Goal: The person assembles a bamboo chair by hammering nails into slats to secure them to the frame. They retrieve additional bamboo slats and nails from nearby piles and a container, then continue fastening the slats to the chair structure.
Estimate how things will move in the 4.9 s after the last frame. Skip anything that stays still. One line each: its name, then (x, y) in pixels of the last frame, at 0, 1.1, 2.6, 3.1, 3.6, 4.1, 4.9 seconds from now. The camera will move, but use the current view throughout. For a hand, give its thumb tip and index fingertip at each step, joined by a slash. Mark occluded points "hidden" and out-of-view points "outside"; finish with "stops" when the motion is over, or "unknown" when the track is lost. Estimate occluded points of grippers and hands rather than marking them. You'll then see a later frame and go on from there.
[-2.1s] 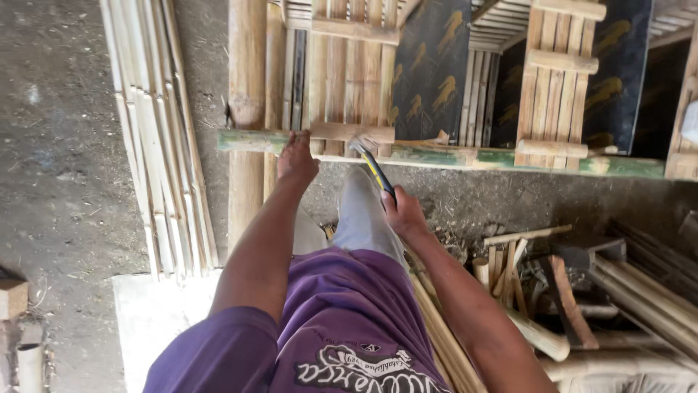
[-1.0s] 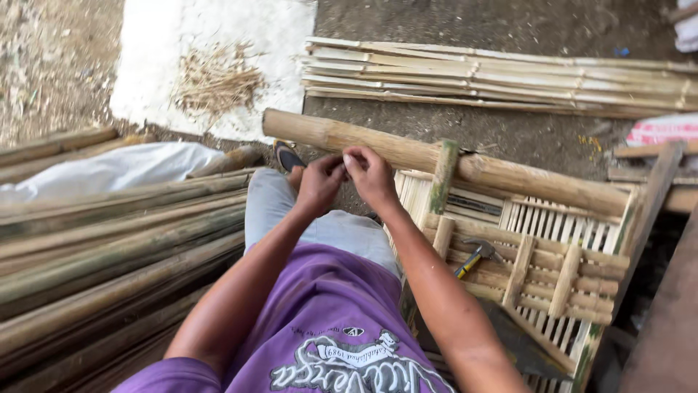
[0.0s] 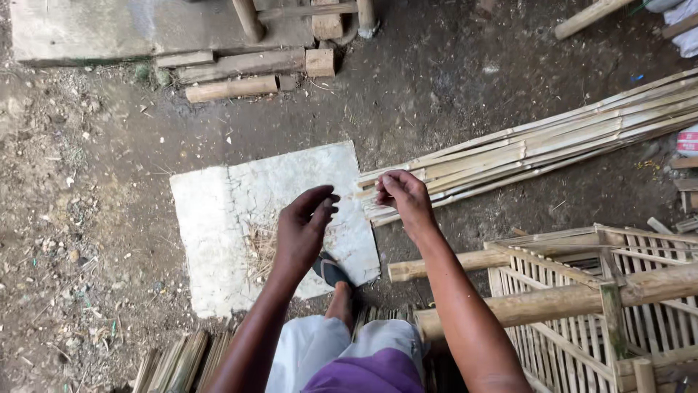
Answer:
left hand: (328, 203)/(330, 191) outside outside outside outside outside outside
right hand: (386, 177)/(379, 180) outside outside outside outside outside outside

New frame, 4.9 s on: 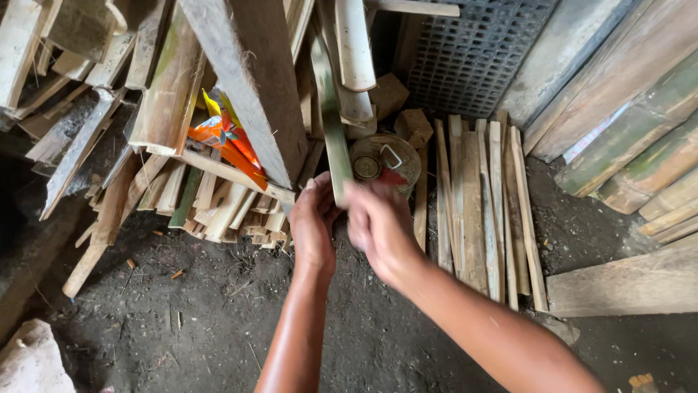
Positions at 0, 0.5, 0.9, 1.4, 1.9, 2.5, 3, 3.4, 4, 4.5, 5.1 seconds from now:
long green bamboo slat: (330, 115) (346, 206) (345, 234) (354, 255) stops
yellow and red plastic wrapper: (231, 129) (231, 129) (231, 129) (231, 129) (200, 113) (221, 204) (250, 183) (235, 167) stops
left hand: (313, 184)/(332, 172) (364, 270)/(368, 279) (339, 298)/(337, 290) (187, 126)/(178, 133) (164, 141)/(167, 152) (162, 118)/(150, 116) (265, 202)/(270, 188) (255, 216)/(258, 209) (277, 103)/(298, 107) (245, 102)/(250, 93) (174, 43)/(213, 38)
right hand: (353, 194)/(355, 218) (376, 329)/(385, 316) (343, 262)/(343, 265) (233, 197)/(242, 205) (229, 142)/(243, 135) (260, 236)/(264, 223) (273, 208)/(282, 188) (298, 243)/(307, 236) (340, 159)/(352, 146) (347, 125)/(336, 119) (334, 90)/(328, 96)

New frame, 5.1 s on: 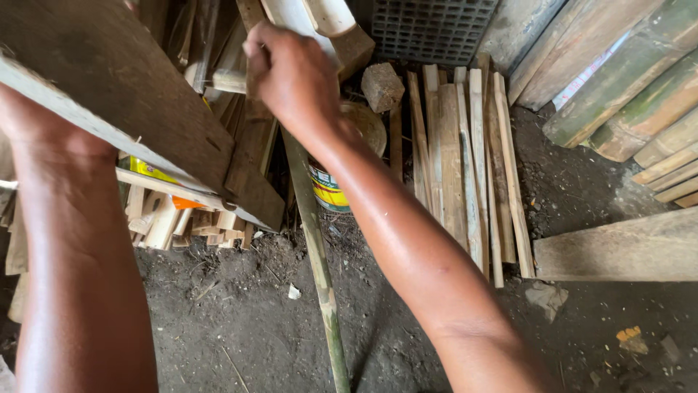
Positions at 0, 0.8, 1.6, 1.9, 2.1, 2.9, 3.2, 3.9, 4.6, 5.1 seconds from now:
long green bamboo slat: (316, 246) (316, 246) (316, 246) (316, 246) (323, 240) (363, 241) (360, 235) (357, 228) stops
long tan bamboo slat: (255, 44) (258, 34) (284, 226) (294, 245) (296, 252) (343, 236) (344, 230) stops
bundle of short bamboo slats: (458, 169) (458, 169) (458, 169) (458, 169) (458, 169) (458, 169) (458, 169) (458, 169) (458, 169) (435, 184)
left hand: outside outside/(11, 2) (275, 198)/(229, 182) (309, 275)/(320, 267) (317, 307)/(329, 294) (352, 281)/(358, 279) (352, 285)/(356, 284) (386, 287)/(384, 272) (407, 296)/(397, 298) (430, 232)/(417, 237)
right hand: (261, 50)/(255, 59) (264, 104)/(266, 47) outside/(334, 360) (346, 337)/(366, 324) (340, 286)/(345, 268) (363, 277)/(360, 278) (362, 274)/(364, 276) (385, 268)/(385, 270) (491, 230)/(511, 207) (454, 301)/(458, 294)

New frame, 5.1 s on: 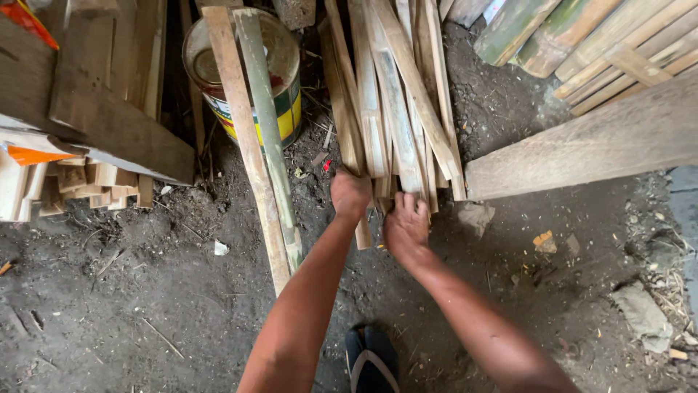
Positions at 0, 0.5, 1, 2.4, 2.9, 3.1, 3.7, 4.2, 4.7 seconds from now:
bundle of short bamboo slats: (365, 115) (353, 174) (349, 207) (341, 228) (338, 228) (336, 233) (348, 219) (364, 225) (355, 215)
left hand: (365, 167)/(353, 174) (357, 235)/(361, 224) (346, 230)/(349, 229) (360, 253)/(364, 252) (355, 258)/(358, 255) (357, 269)/(356, 271) (336, 223)/(364, 234) (371, 269)/(371, 273) (361, 248)/(362, 250)
right hand: (393, 233)/(397, 226) (387, 248)/(384, 243) (363, 271)/(366, 267) (409, 179)/(420, 165) (370, 169)/(366, 151) (386, 177)/(381, 174) (372, 276)/(378, 279) (381, 210)/(380, 189) (429, 180)/(438, 168)

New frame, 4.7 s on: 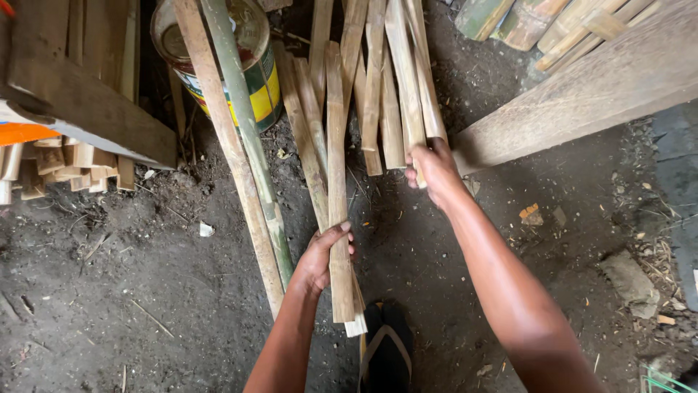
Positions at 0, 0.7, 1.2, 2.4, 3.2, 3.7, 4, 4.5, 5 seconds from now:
long green bamboo slat: (252, 142) (252, 142) (252, 142) (252, 142) (252, 142) (252, 142) (252, 142) (249, 155) (312, 156)
long tan bamboo slat: (232, 147) (232, 147) (232, 147) (232, 147) (232, 147) (232, 147) (232, 147) (230, 159) (295, 141)
bundle of short bamboo slats: (330, 186) (323, 179) (317, 183) (319, 179) (323, 184) (332, 180) (337, 177) (352, 170) (343, 188)
left hand: (346, 225)/(348, 228) (323, 220)/(342, 214) (322, 233)/(340, 228) (326, 218)/(342, 223) (320, 211)/(346, 210) (345, 215)/(351, 213) (349, 208)/(337, 214) (294, 209)/(270, 193) (328, 204)/(310, 203)
right hand: (412, 156)/(421, 145) (365, 132)/(376, 143) (410, 121)/(423, 121) (404, 150)/(408, 151) (337, 270)/(365, 247) (346, 233)/(351, 227) (360, 236)/(344, 237) (365, 221)/(352, 221) (347, 237)/(344, 234)

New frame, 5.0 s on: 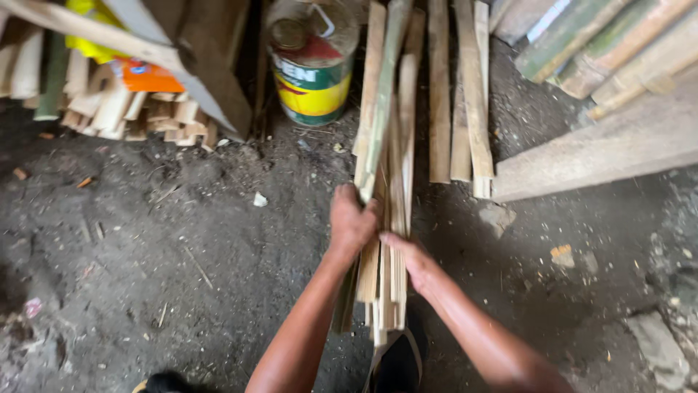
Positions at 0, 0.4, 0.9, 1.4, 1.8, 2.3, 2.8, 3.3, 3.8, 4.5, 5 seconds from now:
long green bamboo slat: (374, 153) (423, 103) hidden hidden hidden hidden hidden hidden hidden hidden hidden
long tan bamboo slat: (363, 136) (398, 108) hidden hidden hidden hidden hidden hidden hidden hidden hidden
bundle of short bamboo slats: (389, 191) (467, 105) (177, 173) outside hidden hidden hidden hidden hidden hidden hidden
left hand: (375, 200)/(358, 197) (423, 236)/(393, 211) (286, 242)/(294, 216) outside unknown
right hand: (383, 237)/(378, 236) (407, 274)/(416, 255) (350, 254)/(347, 216) (94, 227)/(56, 160) unknown

